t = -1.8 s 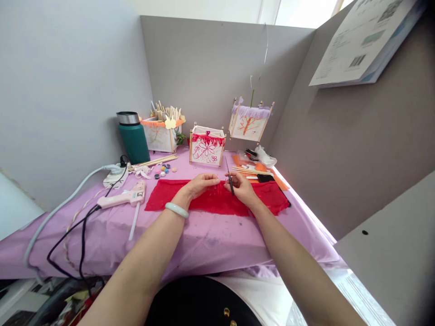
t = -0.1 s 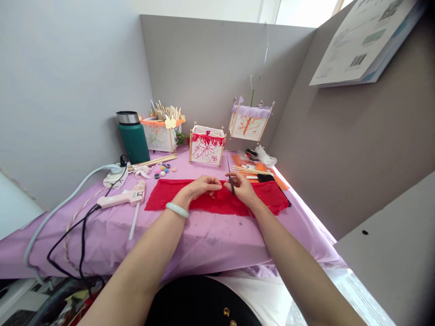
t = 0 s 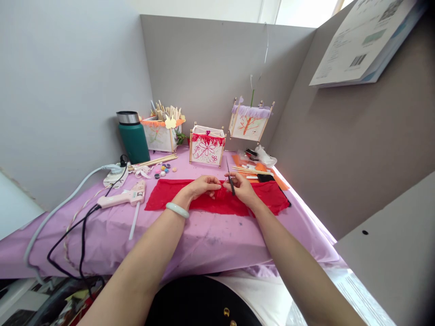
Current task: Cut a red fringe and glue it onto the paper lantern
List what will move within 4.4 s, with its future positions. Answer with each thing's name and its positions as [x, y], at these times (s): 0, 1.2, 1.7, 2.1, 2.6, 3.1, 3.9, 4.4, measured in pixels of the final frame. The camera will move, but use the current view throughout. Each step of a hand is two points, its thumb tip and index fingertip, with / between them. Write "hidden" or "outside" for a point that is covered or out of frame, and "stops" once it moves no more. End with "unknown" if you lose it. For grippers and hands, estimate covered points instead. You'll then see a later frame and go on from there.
black-handled scissors: [231, 182] [228, 184] [227, 184] [226, 185] [225, 184] [224, 188] [225, 186] [222, 189]
small red fabric fringe strip: [223, 185] [217, 181] [218, 182] [220, 183] [219, 183] [209, 175] stops
left hand: [223, 187]/[220, 188] [217, 178]/[214, 179] [217, 180]/[216, 181] [221, 184]/[218, 183] [218, 182]/[217, 182] [208, 172]/[206, 172] stops
right hand: [225, 185]/[225, 176] [222, 187]/[222, 179] [222, 188]/[222, 179] [221, 188]/[221, 180] [221, 190]/[221, 181] [220, 192]/[219, 186] [221, 191]/[222, 185] [219, 195]/[220, 190]

